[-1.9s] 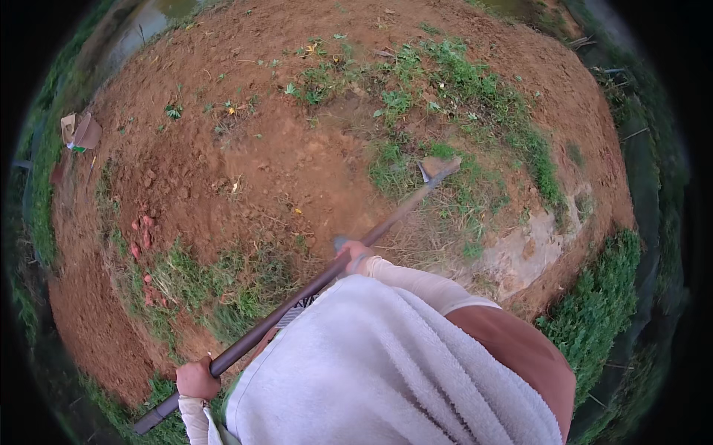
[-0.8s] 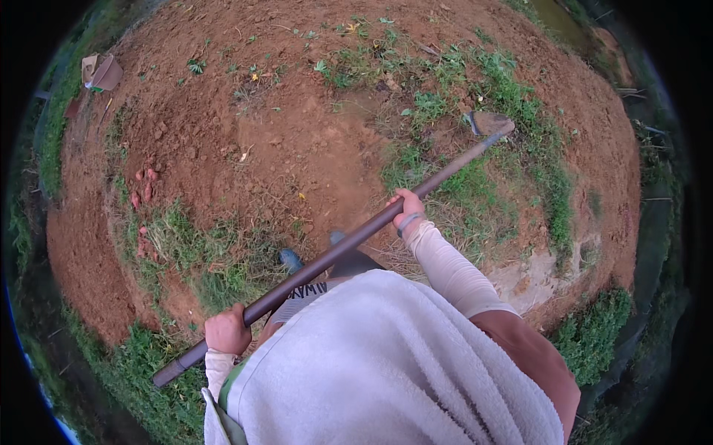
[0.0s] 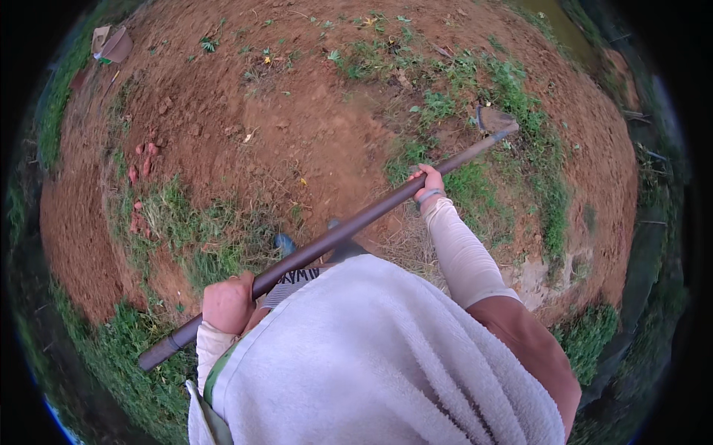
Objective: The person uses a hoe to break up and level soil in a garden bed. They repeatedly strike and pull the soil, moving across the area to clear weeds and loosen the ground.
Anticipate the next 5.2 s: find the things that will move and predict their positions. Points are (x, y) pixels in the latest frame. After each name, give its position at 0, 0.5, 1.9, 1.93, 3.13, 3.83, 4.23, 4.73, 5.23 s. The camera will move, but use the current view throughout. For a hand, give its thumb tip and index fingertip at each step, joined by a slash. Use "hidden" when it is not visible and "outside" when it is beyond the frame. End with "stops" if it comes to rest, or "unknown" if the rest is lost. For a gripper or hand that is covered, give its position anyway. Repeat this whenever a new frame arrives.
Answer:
long-handled hoe: (384, 206) (351, 222) (314, 228) (315, 228) (378, 224) (342, 228) (343, 216) (370, 204) (326, 230)
left hand: (255, 294)/(244, 291) (211, 309)/(209, 307) (121, 345)/(120, 343) (123, 346)/(122, 344) (218, 326)/(218, 321) (202, 336)/(200, 330) (214, 332)/(211, 326) (239, 307)/(236, 306) (196, 341)/(195, 337)
right hand: (418, 168)/(421, 172) (381, 187)/(385, 190) (331, 201)/(333, 206) (330, 202)/(332, 207) (404, 191)/(406, 193) (365, 194)/(367, 198) (368, 178)/(371, 182) (393, 168)/(397, 171) (350, 195)/(353, 198)

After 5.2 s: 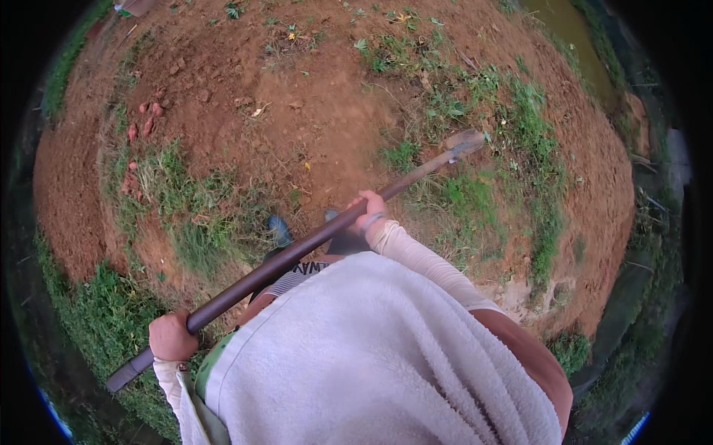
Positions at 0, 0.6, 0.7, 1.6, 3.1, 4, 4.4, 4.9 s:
long-handled hoe: (334, 227) (258, 225) (239, 233) (351, 226) (328, 223) (313, 253) (274, 249) (391, 224)
left hand: (187, 327)/(186, 324) (131, 384)/(129, 382) (126, 399)/(122, 394) (247, 335)/(234, 337) (228, 353)/(218, 348) (158, 367)/(158, 364) (105, 367)/(104, 364) (253, 293)/(248, 280)
right hand: (360, 192)/(362, 195) (268, 189)/(272, 194) (246, 198)/(250, 202) (369, 188)/(372, 192) (346, 181)/(348, 186) (349, 210)/(350, 213) (287, 225)/(289, 228) (425, 194)/(424, 198)

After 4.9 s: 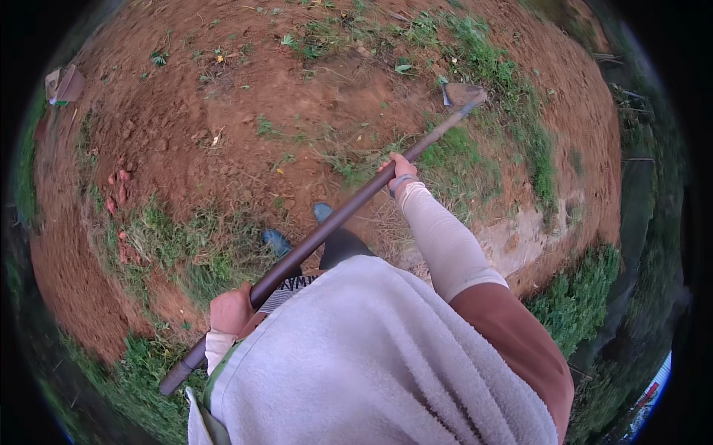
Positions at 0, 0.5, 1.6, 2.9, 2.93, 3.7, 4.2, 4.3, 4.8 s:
long-handled hoe: (365, 194) (320, 236) (369, 222) (339, 245) (336, 249) (340, 243) (328, 251) (341, 248) (317, 255)
left hand: (254, 309)/(245, 298) (160, 325)/(160, 318) (264, 319)/(250, 317) (219, 348)/(218, 342) (216, 349)/(215, 344) (204, 359)/(203, 351) (188, 341)/(187, 334) (203, 337)/(201, 332) (175, 360)/(174, 352)
right hand: (392, 153)/(394, 158) (341, 208)/(343, 211) (385, 191)/(387, 194) (356, 211)/(357, 214) (353, 215)/(354, 218) (357, 209)/(356, 213) (346, 226)/(349, 228) (359, 221)/(360, 223) (331, 226)/(333, 229)

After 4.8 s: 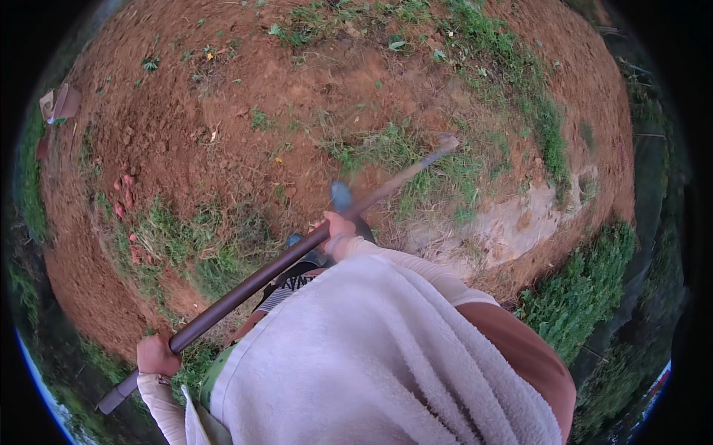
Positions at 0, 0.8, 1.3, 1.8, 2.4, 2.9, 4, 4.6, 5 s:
long-handled hoe: (309, 244) (358, 194) (341, 224) (254, 257) (345, 226) (273, 265) (254, 291) (346, 246) (277, 282)
left hand: (173, 352)/(172, 345) (262, 316)/(250, 309) (240, 337)/(232, 335) (158, 385)/(154, 382) (238, 330)/(233, 327) (168, 365)/(167, 361) (154, 401)/(152, 399) (243, 332)/(237, 327) (161, 368)/(161, 363)
right hand: (326, 212)/(328, 215) (377, 157)/(380, 161) (354, 192)/(357, 195) (265, 224)/(271, 229) (364, 187)/(367, 190) (298, 226)/(301, 230) (271, 255)/(275, 255) (371, 206)/(374, 210) (288, 256)/(290, 259)

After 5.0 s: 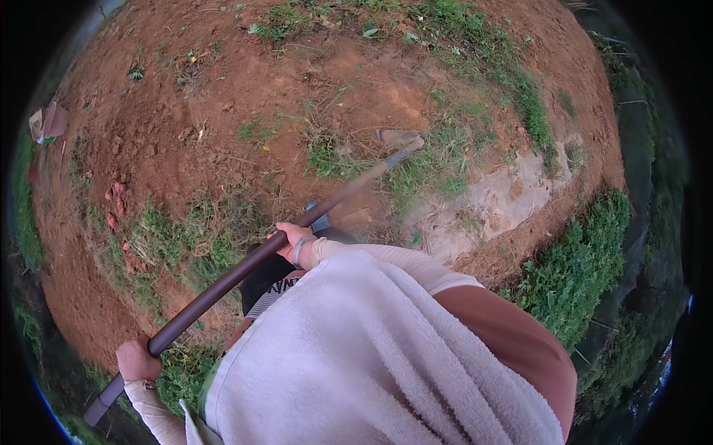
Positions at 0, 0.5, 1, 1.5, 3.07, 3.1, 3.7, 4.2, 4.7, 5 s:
long-handled hoe: (271, 247) (347, 216) (296, 258) (308, 240) (228, 276) (245, 273) (356, 226) (355, 222) (372, 217) (341, 191)
left hand: (150, 354)/(150, 347) (250, 294)/(244, 289) (200, 330)/(199, 323) (228, 311)/(226, 304) (126, 373)/(122, 369) (136, 368)/(132, 364) (233, 287)/(227, 280) (216, 273)/(212, 268) (230, 267)/(231, 260) (164, 228)/(168, 221)
right hand: (280, 225)/(283, 228) (374, 177)/(375, 182) (315, 231)/(317, 232) (335, 204)/(339, 209) (244, 253)/(249, 255) (257, 250)/(261, 251) (388, 198)/(387, 202) (379, 199)/(378, 201) (407, 192)/(408, 197) (370, 171)/(368, 176)

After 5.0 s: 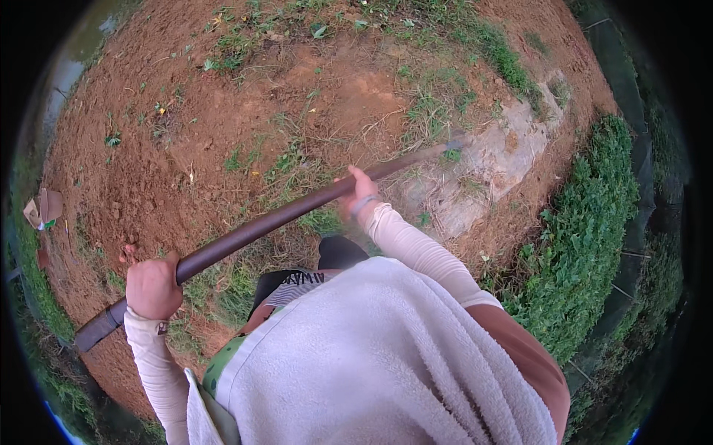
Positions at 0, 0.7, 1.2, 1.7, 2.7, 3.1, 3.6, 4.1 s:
long-handled hoe: (323, 196) (329, 251) (419, 179) (261, 211) (428, 185) (319, 230) (335, 113) (326, 248)
left hand: (168, 276)/(169, 269) (230, 334)/(227, 335) (290, 253)/(285, 247) (130, 336)/(131, 328) (300, 252)/(298, 245) (205, 314)/(205, 308) (152, 125)/(159, 117) (235, 325)/(227, 322)
right hand: (352, 167)/(352, 172) (343, 223)/(345, 225) (459, 140)/(460, 147) (279, 189)/(284, 191) (471, 147)/(472, 153) (338, 200)/(340, 205) (380, 102)/(379, 105) (341, 220)/(342, 221)

